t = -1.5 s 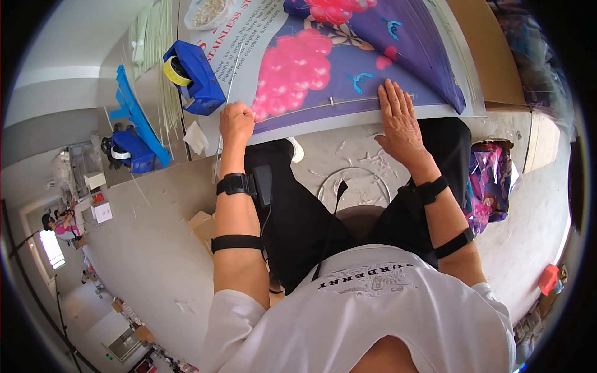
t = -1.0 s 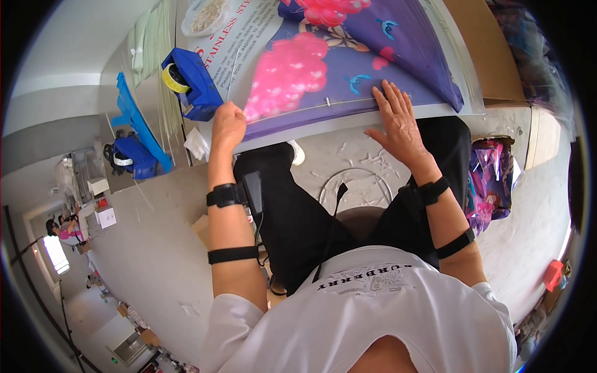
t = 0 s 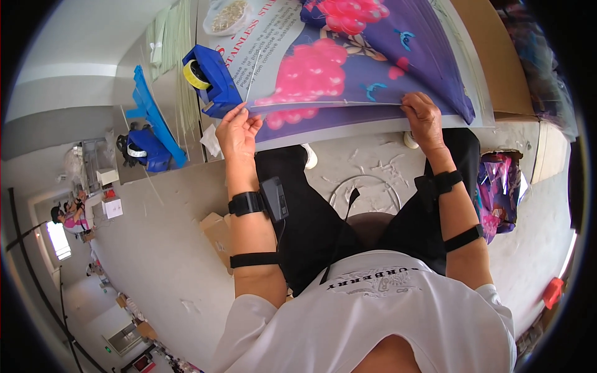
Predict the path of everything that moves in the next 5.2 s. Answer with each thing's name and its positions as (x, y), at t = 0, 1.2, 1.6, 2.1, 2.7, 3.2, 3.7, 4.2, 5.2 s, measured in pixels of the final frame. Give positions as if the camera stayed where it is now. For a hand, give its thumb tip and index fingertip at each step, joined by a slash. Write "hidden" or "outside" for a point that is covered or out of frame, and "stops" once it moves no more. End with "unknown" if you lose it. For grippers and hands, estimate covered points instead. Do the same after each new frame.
purple kite sheet with pink print: (347, 80) (348, 80) (351, 74) (354, 72) (393, 26) (396, 33) stops
thin rod with center connector: hidden hidden hidden hidden hidden (465, 54) (348, 103) (344, 108) (347, 116)
left hand: (245, 109)/(244, 104) (234, 106)/(240, 108) (251, 111)/(262, 106) (331, 137)/(330, 109) (330, 140)/(328, 111) unknown
right hand: (405, 107)/(408, 104) (357, 119)/(369, 102) (347, 103)/(347, 101) (369, 98)/(371, 97) (415, 34)/(420, 35) (465, 53)/(466, 58) (379, 105)/(379, 104) (375, 108)/(375, 104) (378, 114)/(378, 111)

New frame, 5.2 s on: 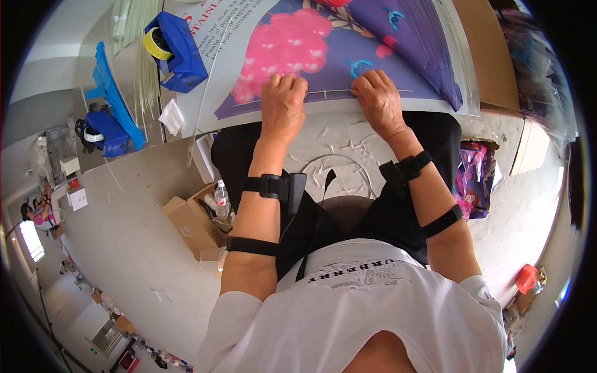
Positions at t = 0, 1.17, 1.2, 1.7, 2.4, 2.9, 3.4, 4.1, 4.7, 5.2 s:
long thin white rod: (204, 89) (204, 89) (204, 89) (204, 89) (204, 89) (204, 89) (204, 89) (204, 89) (203, 98) (232, 138)
left hand: (299, 94)/(303, 92) (323, 93)/(326, 90) (323, 92)/(326, 89) (315, 89)/(318, 87) (303, 91)/(304, 90) (302, 91)/(306, 91) (301, 91)/(304, 91) (302, 91)/(306, 90) (205, 103)/(197, 103) (237, 137)/(239, 142)
right hand: (359, 92)/(360, 88) (357, 90)/(361, 88) (358, 90)/(361, 88) (359, 90)/(361, 87) (362, 89)/(362, 87) (359, 89)/(361, 87) (358, 85)/(360, 84) (358, 88)/(360, 84) (347, 92)/(349, 86) (229, 121)/(234, 129)

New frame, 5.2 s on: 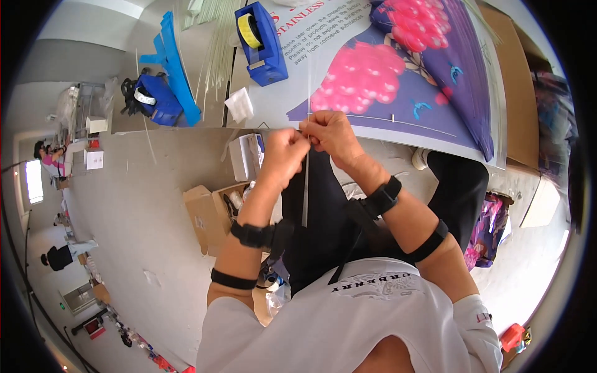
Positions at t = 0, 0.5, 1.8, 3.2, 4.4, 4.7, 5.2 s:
long thin white rod: (308, 140) (291, 164) (285, 157) (288, 88) stops
long strip of clear tape: hidden hidden (285, 184) (282, 172) (327, 165) (373, 151) (389, 125)
left hand: (306, 141)/(306, 146) (249, 61)/(246, 63) (297, 243)/(297, 242) (296, 263)/(292, 263) (256, 207)/(258, 204) (271, 162)/(272, 159) (292, 121)/(291, 120)
right hand: (303, 124)/(306, 132) (284, 160)/(288, 162) (283, 157)/(288, 161) (274, 76)/(274, 77) (426, 103)/(428, 101) (462, 146)/(464, 145) (457, 142)/(458, 146)

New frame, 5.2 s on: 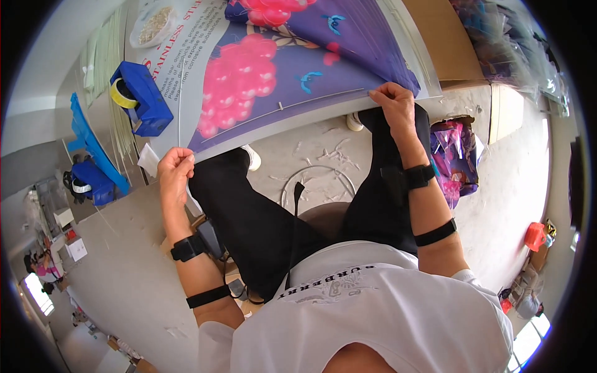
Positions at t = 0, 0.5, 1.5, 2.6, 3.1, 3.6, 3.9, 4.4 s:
left hand: (193, 156)/(192, 156) (193, 143)/(193, 142) (199, 141)/(188, 138) (196, 143)/(185, 139) (197, 142)/(187, 139) (198, 140)/(186, 137) stops

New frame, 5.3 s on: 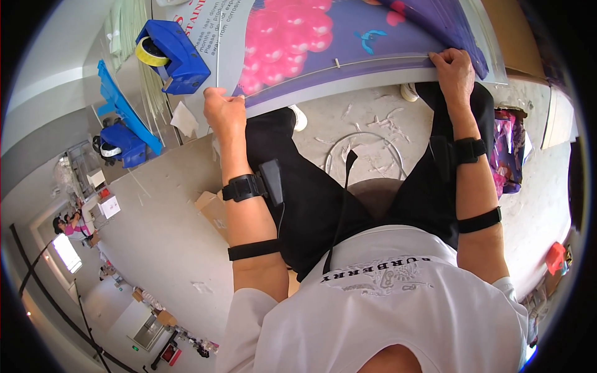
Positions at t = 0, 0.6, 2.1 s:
left hand: (239, 97)/(222, 91) (239, 98)/(220, 94) (322, 102)/(292, 70)
right hand: (432, 53)/(440, 60) (431, 54)/(440, 60) (401, 89)/(389, 51)

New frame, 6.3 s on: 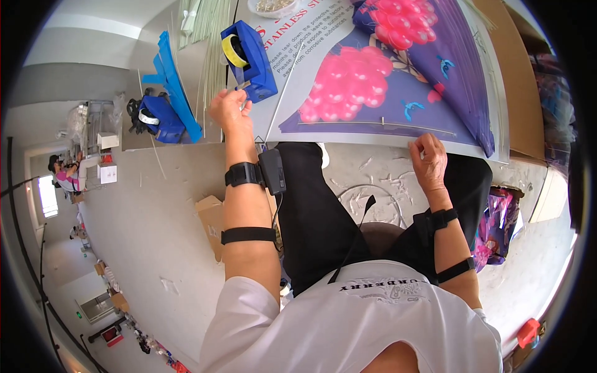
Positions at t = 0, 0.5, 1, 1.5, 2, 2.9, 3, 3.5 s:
small piece of clear tape: (243, 86) (243, 89) (296, 108) (388, 121) (377, 113) (378, 106) (378, 106) (359, 102)
left hand: (240, 90)/(227, 88) (246, 90)/(233, 94) (285, 111)/(277, 108) (377, 121)/(371, 113) (376, 115)/(375, 116) (380, 115)/(379, 116) (382, 117)/(379, 114) (364, 120)/(358, 109)

